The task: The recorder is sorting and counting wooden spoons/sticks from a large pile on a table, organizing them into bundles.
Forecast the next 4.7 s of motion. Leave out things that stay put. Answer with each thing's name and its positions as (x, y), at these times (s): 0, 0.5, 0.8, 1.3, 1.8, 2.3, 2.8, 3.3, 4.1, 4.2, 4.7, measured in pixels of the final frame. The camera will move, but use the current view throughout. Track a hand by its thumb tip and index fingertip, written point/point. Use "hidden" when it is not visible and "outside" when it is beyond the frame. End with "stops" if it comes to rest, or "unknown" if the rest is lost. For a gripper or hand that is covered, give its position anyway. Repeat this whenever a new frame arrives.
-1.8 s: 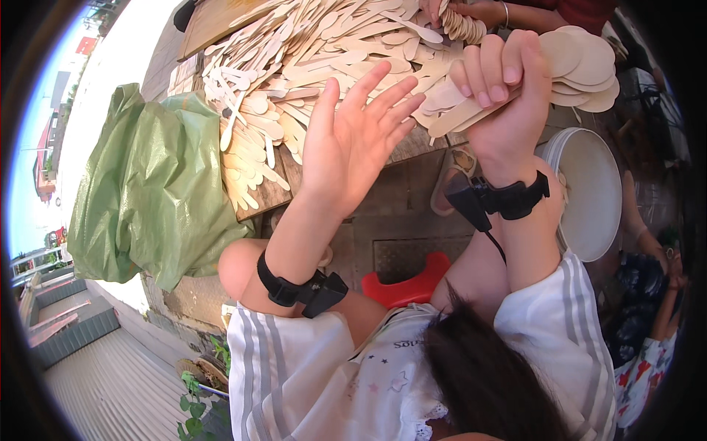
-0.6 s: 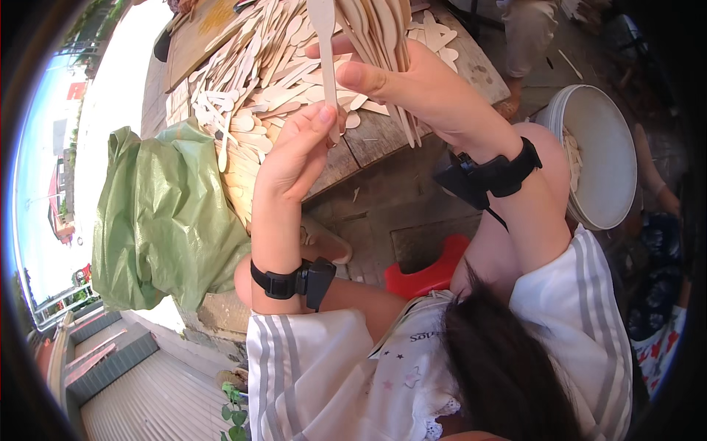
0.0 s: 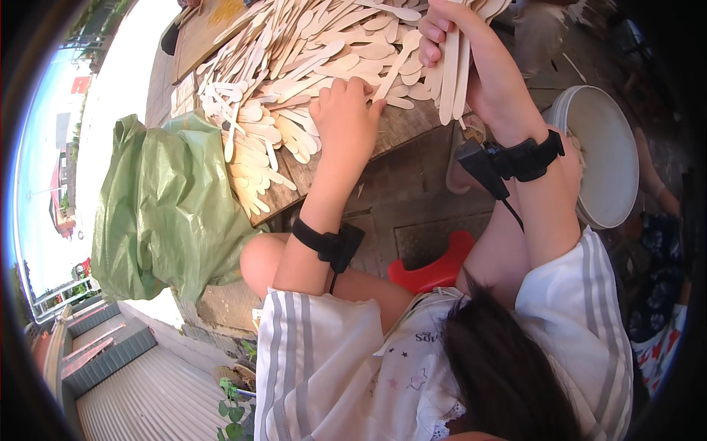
bundle of wooden spoons: (458, 44) (483, 44) (444, 54) (447, 59) (451, 54) (416, 66) (429, 66) (438, 63) (386, 81) (393, 79) (418, 67)
wooden spoon: (395, 67) (372, 43) (403, 62) hidden hidden hidden hidden hidden hidden hidden hidden
wooden spoon: hidden hidden hidden (383, 93) (400, 14) hidden hidden hidden hidden hidden hidden
wooden spoon: hidden hidden hidden hidden (356, 81) (354, 70) (400, 60) hidden hidden hidden hidden
left hand: (379, 104)/(367, 94) (374, 93)/(367, 102) (421, 130)/(423, 127) (380, 123)/(380, 103) (331, 90)/(327, 83) (354, 104)/(365, 110) (351, 93)/(346, 72) (336, 107)/(327, 104) (359, 113)/(371, 122) (347, 110)/(347, 113) (319, 127)/(307, 123)
right hand: outside/(448, 23) (465, 5)/(467, 23) (404, 34)/(397, 39) (404, 30)/(414, 52) (422, 15)/(419, 32) (363, 48)/(372, 64) (404, 12)/(394, 31) outside/(432, 18) (339, 48)/(330, 46) (353, 34)/(340, 35) (394, 16)/(382, 23)

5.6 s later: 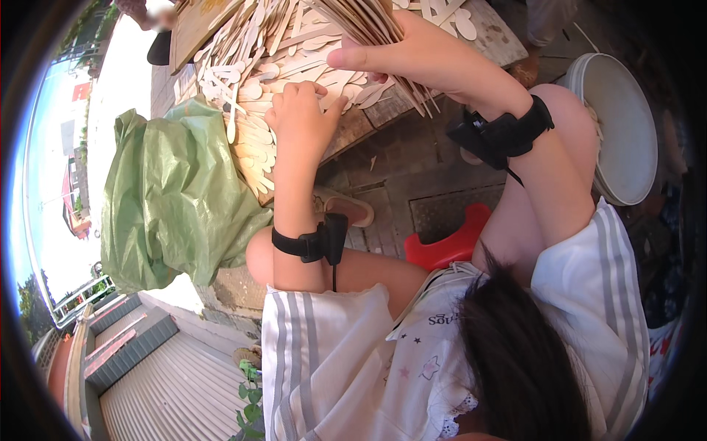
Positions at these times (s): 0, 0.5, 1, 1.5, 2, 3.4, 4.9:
bundle of wooden spoons: (381, 39) (398, 35) (359, 41) (396, 36) (406, 33) (416, 45) (385, 23)
wooden spoon: hidden (351, 76) (315, 68) hidden hidden hidden hidden
left hand: (334, 95)/(319, 89) (335, 104)/(317, 98) (297, 75)/(295, 65) (325, 97)/(326, 80) (331, 92)/(329, 83) (327, 50)/(382, 23) (317, 51)/(320, 43)
right hand: (330, 68)/(341, 63) (344, 37)/(361, 38) (331, 81)/(336, 66) (341, 37)/(353, 43) (350, 22)/(365, 33) (347, 23)/(356, 3) (337, 39)/(338, 31)

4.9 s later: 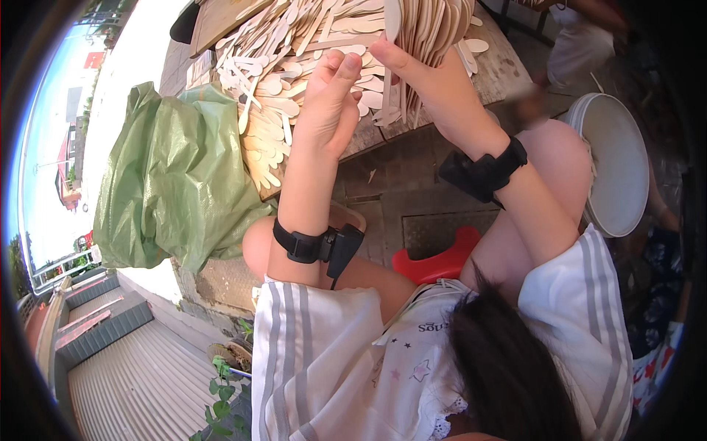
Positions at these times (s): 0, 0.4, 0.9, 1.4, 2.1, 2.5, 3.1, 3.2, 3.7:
bundle of wooden spoons: (420, 44) (447, 46) (449, 44) (431, 50) (428, 60) (425, 67) (449, 54) (449, 53) (429, 59)
wooden spoon: hidden hidden (355, 91) (370, 73) (410, 64) (410, 66) hidden hidden hidden
wooden spoon: hidden hidden hidden hidden hidden hidden (361, 88) (361, 89) (384, 67)
left hand: (351, 58)/(352, 51) (349, 99)/(350, 88) (357, 99)/(353, 86) (363, 75)/(365, 68) (408, 80)/(383, 28) (394, 72)/(343, 21) (355, 93)/(361, 83) (358, 93)/(363, 82) (378, 89)/(382, 90)
right hand: (377, 51)/(375, 44) (429, 14)/(421, 27) (432, 16)/(428, 29) (403, 35)/(403, 46) (406, 32)/(390, 36) (404, 40)/(363, 49) (446, 22)/(440, 30) (445, 21)/(439, 29) (402, 39)/(401, 49)

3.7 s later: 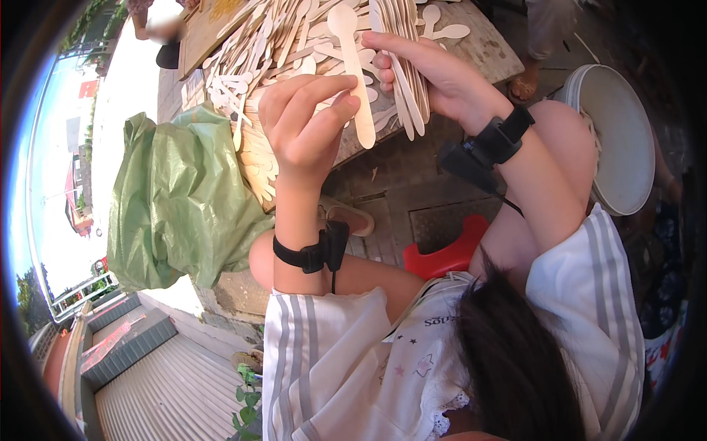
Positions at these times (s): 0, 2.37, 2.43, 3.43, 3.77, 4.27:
bundle of wooden spoons: (402, 55) (440, 37) (442, 32) (421, 60) (425, 54) (400, 56)
wooden spoon: hidden (361, 46) (350, 39) (420, 81) (425, 73) hidden
wooden spoon: hidden hidden hidden (348, 77) (346, 63) (331, 50)
left hand: (352, 95)/(354, 97) (348, 70)/(342, 62) (352, 61)/(344, 59) (342, 88)/(336, 73) (338, 81)/(330, 79) (345, 62)/(352, 68)
right hand: (371, 39)/(372, 49) (414, 0)/outside outside (384, 12)/(373, 18) (396, 7)/(382, 8) (363, 31)/(354, 25)

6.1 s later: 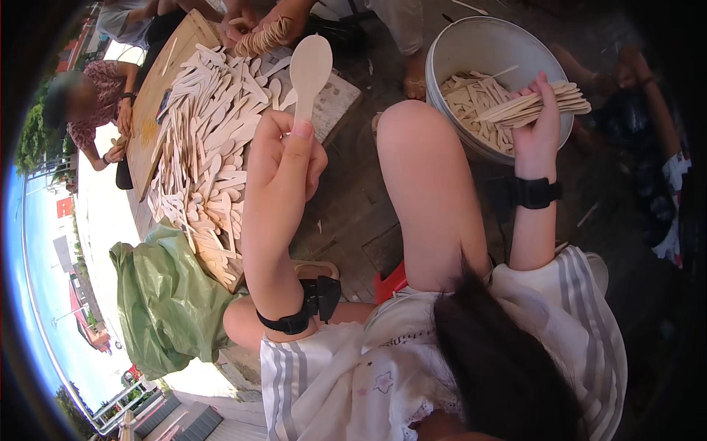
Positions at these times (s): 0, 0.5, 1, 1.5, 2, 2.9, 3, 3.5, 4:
bundle of wooden spoons: (536, 105) (353, 151) (208, 194) (238, 178) (209, 215) (227, 199) (227, 198) (212, 201) (229, 140)
wooden spoon: (305, 101) (319, 175) hidden hidden hidden hidden hidden hidden hidden
left hand: (302, 119)/(310, 139) (310, 181)/(336, 178) (228, 227)/(219, 224) (238, 219)/(232, 224) (246, 236)/(260, 227) (218, 220)/(207, 212) (215, 219)/(204, 212) (213, 228)/(202, 219) (254, 219)/(236, 205)
right hand: (537, 72)/(536, 73) (307, 191)/(292, 151) (164, 166)/(164, 164) (218, 190)/(215, 179) (201, 239)/(197, 207) (217, 212)/(216, 197) (217, 211)/(216, 197) (221, 239)/(206, 209) (231, 170)/(230, 159)

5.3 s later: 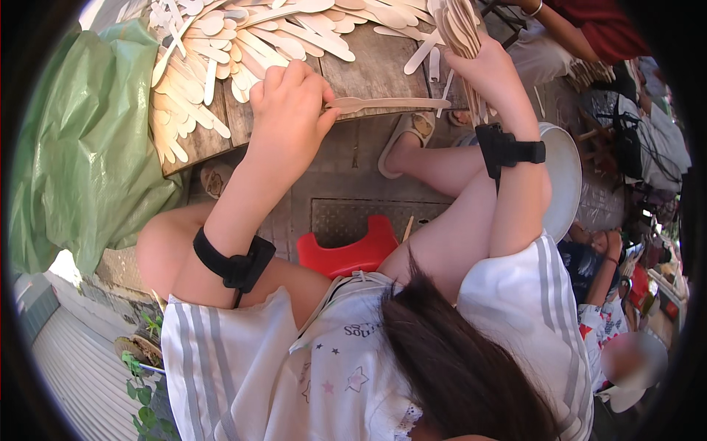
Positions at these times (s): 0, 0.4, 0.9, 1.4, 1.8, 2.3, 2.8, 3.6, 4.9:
bundle of wooden spoons: (466, 44) (462, 50) (621, 217) (588, 242) (571, 161) (549, 156) (533, 155) (546, 157) (434, 63)
split wooden spoon pieces: (387, 104) (379, 73) (605, 159) hidden hidden hidden hidden hidden hidden
wooden spoon: (423, 52) (423, 52) (423, 52) (421, 41) (518, 38) (514, 151) hidden hidden hidden
wooden spoon: hidden hidden (462, 50) (462, 50) (462, 50) (462, 50) (439, 39) (534, 154) hidden
left hand: (332, 112)/(324, 100) (331, 85)/(319, 81) (417, 62)/(392, 40) (384, 59)/(368, 61) (468, 120)/(440, 135) (453, 193)/(441, 194) (414, 39)/(415, 22) (500, 129)/(480, 134) (280, 41)/(276, 29)
right hand: (447, 55)/(456, 45) (437, 67)/(435, 52) (611, 194)/(615, 188) (580, 226)/(587, 218) (587, 153)/(573, 102) (550, 151)/(534, 103) (553, 135)/(540, 114) (550, 149)/(535, 94) (424, 20)/(408, 16)

